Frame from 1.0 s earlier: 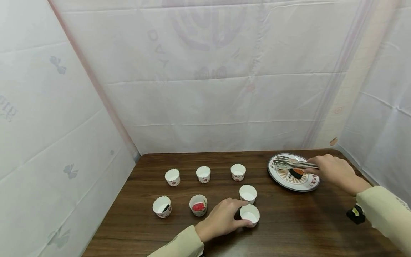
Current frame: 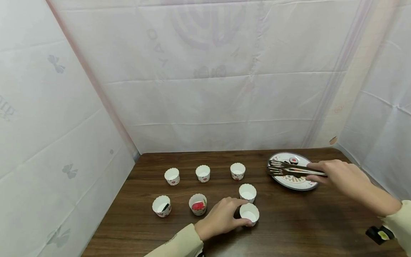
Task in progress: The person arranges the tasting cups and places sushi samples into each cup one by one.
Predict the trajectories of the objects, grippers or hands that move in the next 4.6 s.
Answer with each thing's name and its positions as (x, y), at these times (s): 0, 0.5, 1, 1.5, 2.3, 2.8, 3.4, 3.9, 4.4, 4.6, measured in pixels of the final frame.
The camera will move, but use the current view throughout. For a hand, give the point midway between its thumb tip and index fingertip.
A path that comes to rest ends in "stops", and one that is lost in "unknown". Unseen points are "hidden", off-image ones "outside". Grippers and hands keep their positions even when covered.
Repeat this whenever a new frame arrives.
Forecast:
metal serving tongs: (298, 170) (291, 182) (283, 198) (280, 202) (279, 205) (279, 203) (280, 201) (283, 189) (291, 178) (294, 175)
large sushi roll with green rim and pink center: (276, 168) (267, 181) (257, 199) (253, 204) (251, 206) (246, 212) stops
left hand: (246, 213) (246, 213) (247, 214) (246, 213) (246, 215) (246, 214) (246, 215) (245, 209) (241, 199) (235, 192)
right hand: (301, 172) (294, 185) (286, 201) (284, 209) (284, 213) (282, 209) (283, 207) (285, 192) (292, 182) (296, 179)

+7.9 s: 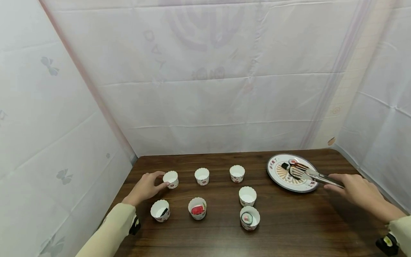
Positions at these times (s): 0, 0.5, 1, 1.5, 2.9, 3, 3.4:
metal serving tongs: (315, 176) (315, 176) (315, 174) (316, 171) (277, 157) (270, 156) (249, 155)
orange roe sushi wrapped in seaweed: (295, 171) (295, 172) (295, 171) (296, 169) (255, 158) (249, 157) (230, 157)
right hand: (322, 182) (323, 181) (323, 179) (325, 176) (282, 160) (276, 159) (255, 156)

